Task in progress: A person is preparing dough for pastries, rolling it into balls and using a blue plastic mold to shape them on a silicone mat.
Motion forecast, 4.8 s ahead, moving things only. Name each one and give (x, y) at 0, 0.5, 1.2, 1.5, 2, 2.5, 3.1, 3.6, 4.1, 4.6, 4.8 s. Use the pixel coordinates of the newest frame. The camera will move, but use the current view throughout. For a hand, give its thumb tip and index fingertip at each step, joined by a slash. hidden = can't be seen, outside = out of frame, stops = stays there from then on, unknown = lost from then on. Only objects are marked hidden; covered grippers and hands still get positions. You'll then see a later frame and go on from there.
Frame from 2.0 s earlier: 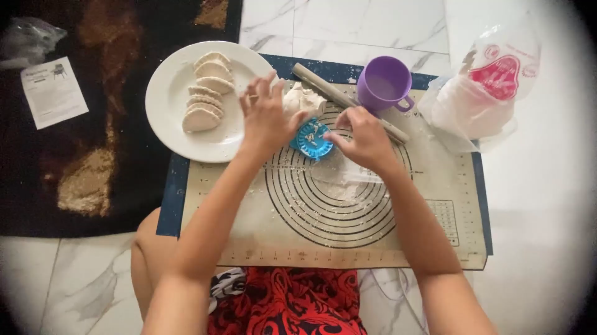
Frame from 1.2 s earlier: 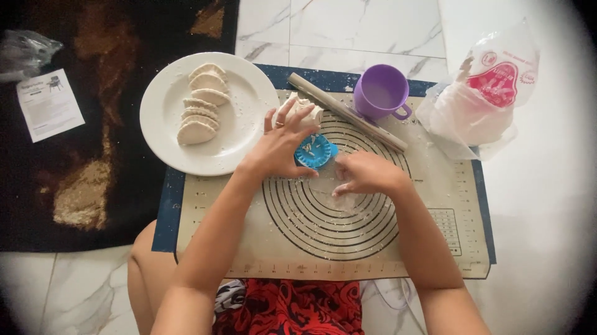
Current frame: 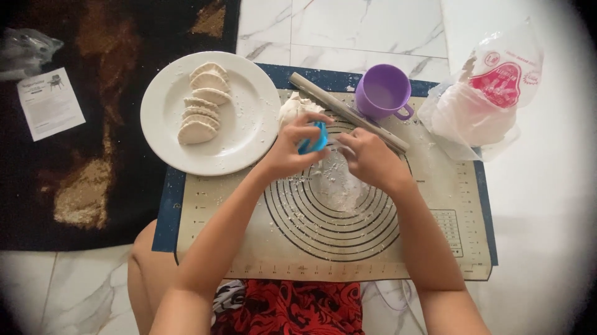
blue plastic dumpling mold: (314, 138) (294, 130) (295, 134) (297, 135) (302, 138) (298, 135) (295, 134) (291, 130) (295, 135) (293, 136) (291, 132)
translucent white plastic knife: (353, 154) (343, 146) (339, 143) (336, 150) (336, 150) (335, 154) (335, 151) (340, 142) (337, 145) (344, 152) (342, 153)
left hand: (332, 154)/(314, 152) (280, 105)/(300, 105) (294, 122)/(309, 113) (291, 117)/(310, 110) (296, 120)/(315, 115) (297, 120)/(310, 115) (295, 123)/(306, 117) (296, 121)/(302, 124) (305, 129)/(300, 137) (299, 127)/(295, 138) (294, 123)/(294, 133)
right hand: (344, 151)/(333, 142) (326, 140)/(336, 136) (326, 136)/(328, 138) (321, 145)/(323, 145) (321, 145)/(321, 150) (318, 152)/(321, 157) (319, 146)/(321, 149) (328, 133)/(325, 132) (326, 136)/(324, 135) (326, 140)/(326, 146) (322, 144)/(323, 147)

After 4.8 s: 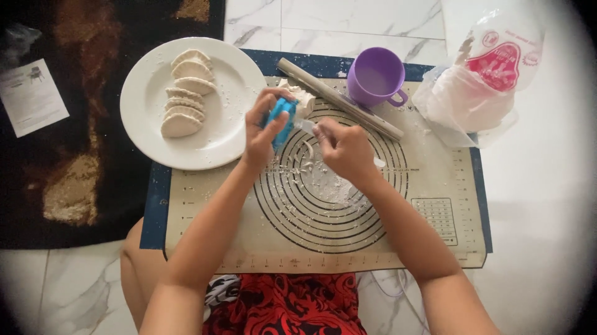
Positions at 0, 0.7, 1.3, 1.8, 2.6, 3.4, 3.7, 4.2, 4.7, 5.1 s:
translucent white plastic knife: (338, 142) (338, 139) (336, 143) (337, 146) (336, 144) (332, 146) (331, 154) (326, 156) (330, 144) (340, 136)
left hand: (286, 112)/(286, 123) (291, 118)/(286, 124) (292, 123)/(286, 127) (295, 127)/(282, 132) (287, 121)/(282, 125) (294, 124)/(285, 129) (294, 127)/(286, 132) (282, 121)/(282, 117) (283, 124)/(288, 112) (290, 121)/(299, 105)
right hand: (317, 133)/(318, 137) (319, 123)/(322, 130) (316, 126)/(316, 132) (314, 131)/(313, 142) (317, 127)/(315, 135) (315, 130)/(315, 145) (305, 140)/(307, 154) (303, 145)/(307, 150) (301, 154)/(306, 153) (302, 142)/(316, 141)

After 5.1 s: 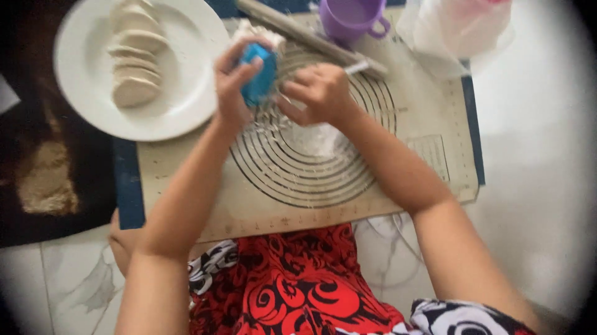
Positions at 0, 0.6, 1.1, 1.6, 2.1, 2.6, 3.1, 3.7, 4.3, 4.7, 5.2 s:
blue plastic dumpling mold: (257, 74) (247, 72) (253, 74) (247, 64) (259, 74) (271, 87) (273, 71) (277, 81) (272, 83) (259, 69) (262, 74)
translucent white plastic knife: (317, 82) (313, 79) (314, 82) (313, 71) (328, 63) (326, 76) (331, 59) (333, 62) (329, 74) (316, 81) (342, 70)
left hand: (256, 68)/(263, 47) (234, 57)/(246, 38) (233, 52)/(248, 41) (248, 66)/(247, 31) (261, 76)/(268, 42) (285, 85)/(278, 61) (293, 82)/(282, 57) (290, 82)/(281, 63) (273, 77)/(277, 64) (251, 56)/(258, 53) (265, 61)/(264, 62)
right hand: (275, 94)/(292, 92) (277, 88)/(286, 85) (274, 92)/(287, 85) (270, 85)/(288, 77) (283, 86)/(303, 79) (285, 88)/(293, 79) (286, 71)/(307, 67) (287, 72)/(304, 67) (284, 92)/(302, 76) (278, 106)/(288, 91) (289, 85)/(297, 69)

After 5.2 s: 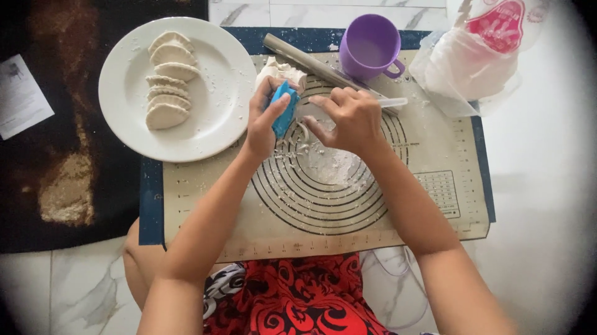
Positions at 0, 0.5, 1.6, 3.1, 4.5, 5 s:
blue plastic dumpling mold: (285, 109) (281, 100) (232, 61) (220, 72) stops
large lump of white dough: (280, 75) (280, 75) (280, 75) (298, 92) (258, 45) (275, 55)
left hand: (289, 97)/(287, 97) (281, 91)/(283, 91) (203, 54)/(218, 55) (305, 116)/(296, 79) (261, 56)/(238, 46) (282, 66)/(259, 53)
right hand: (307, 117)/(316, 103) (301, 126)/(305, 107) (322, 89)/(326, 75) (298, 108)/(304, 73) (291, 60)/(292, 57) (304, 117)/(303, 112)

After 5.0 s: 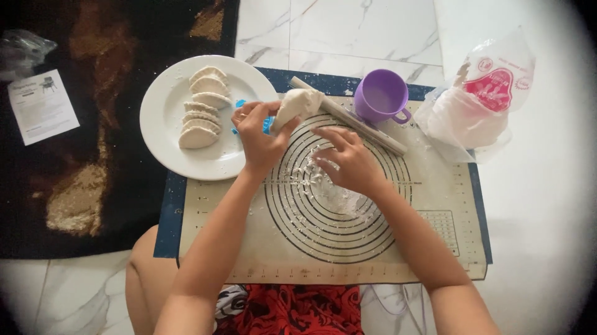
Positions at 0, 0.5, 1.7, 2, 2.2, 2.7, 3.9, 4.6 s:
large lump of white dough: (297, 107) (316, 128) (317, 137) (317, 136) (316, 136) (316, 134) (310, 129) (312, 129)
left hand: (303, 118)/(284, 105) (318, 138)/(306, 119) (323, 147)/(316, 124) (323, 145)/(315, 125) (323, 145)/(315, 125) (323, 143)/(314, 125) (319, 135)/(311, 120) (319, 134)/(312, 119)
right hand: (316, 161)/(316, 157) (321, 147)/(342, 118) (321, 141)/(330, 129) (321, 139)/(330, 131) (322, 139)/(331, 129) (322, 138)/(331, 131) (338, 135)/(349, 116) (345, 132)/(340, 128)

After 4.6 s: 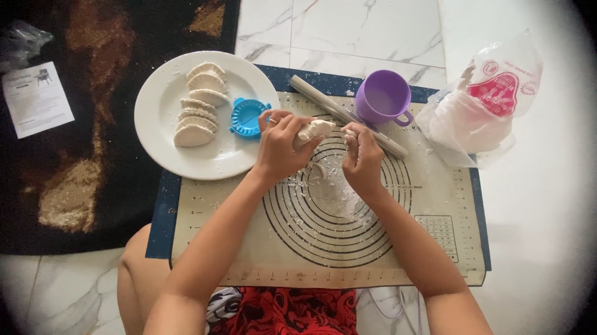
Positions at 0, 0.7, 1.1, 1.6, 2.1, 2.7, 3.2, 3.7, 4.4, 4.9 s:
large lump of white dough: (314, 130) (314, 129) (313, 130) (315, 129) (315, 130) (315, 130) (315, 131) (317, 132) (323, 141) (323, 142)
left hand: (322, 136)/(315, 120) (323, 136)/(315, 120) (324, 135)/(313, 120) (324, 136)/(315, 121) (324, 137)/(315, 121) (324, 138)/(315, 121) (324, 139)/(316, 122) (324, 141)/(317, 123) (326, 148)/(327, 132) (327, 149)/(326, 132)
right hand: (349, 134)/(344, 130) (349, 133)/(342, 135) (348, 138)/(339, 136) (341, 140)/(340, 127) (344, 135)/(338, 129) (340, 138)/(338, 132) (340, 139)/(335, 129) (345, 138)/(345, 122) (331, 149)/(336, 128) (330, 143)/(333, 136)

